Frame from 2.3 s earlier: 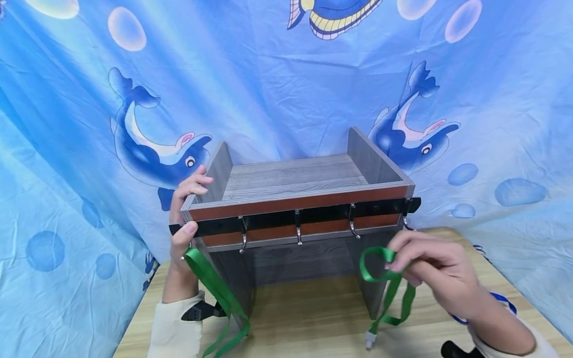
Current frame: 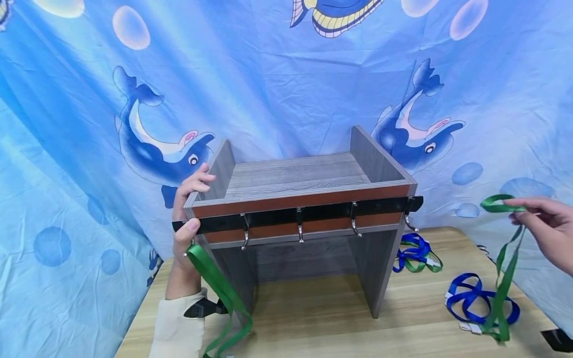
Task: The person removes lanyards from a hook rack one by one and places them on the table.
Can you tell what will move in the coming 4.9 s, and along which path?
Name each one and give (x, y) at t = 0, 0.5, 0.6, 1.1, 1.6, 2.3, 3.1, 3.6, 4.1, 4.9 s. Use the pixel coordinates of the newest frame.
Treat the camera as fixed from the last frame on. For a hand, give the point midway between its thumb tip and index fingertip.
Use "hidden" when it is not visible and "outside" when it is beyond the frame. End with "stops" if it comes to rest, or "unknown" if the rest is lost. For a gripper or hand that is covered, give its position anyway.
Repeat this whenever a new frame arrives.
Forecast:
green lanyard: (505, 273) (513, 253) (489, 269) (469, 286) (479, 300) stops
left hand: (198, 201) (198, 202) (198, 202) (199, 202) (200, 202) (182, 204) (187, 198) stops
right hand: (512, 204) (524, 194) (502, 212) (477, 271) (472, 273) (431, 303) (350, 318) (319, 295) (296, 293) (250, 292)

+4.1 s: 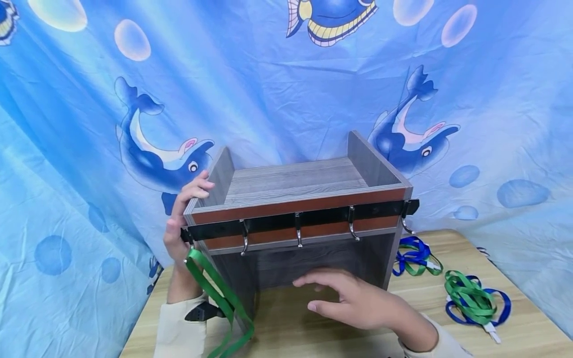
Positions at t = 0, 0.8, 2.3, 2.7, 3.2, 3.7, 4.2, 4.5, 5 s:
green lanyard: (225, 298) (225, 298) (203, 299) (188, 309) (185, 315) (241, 312) (286, 294) (314, 285) (362, 298)
right hand: (296, 298) (251, 298) (206, 330) (196, 337) (203, 337) (236, 304) (276, 267) (291, 286) (372, 271)

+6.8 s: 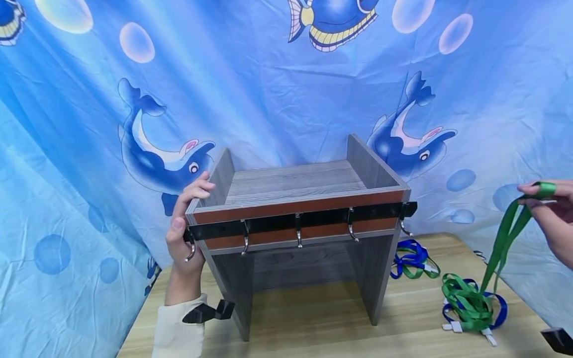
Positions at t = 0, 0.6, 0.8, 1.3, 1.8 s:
green lanyard: (499, 254) (474, 294) (470, 294) (452, 306) (452, 306)
right hand: (525, 191) (475, 257) (477, 278) (465, 290) unknown

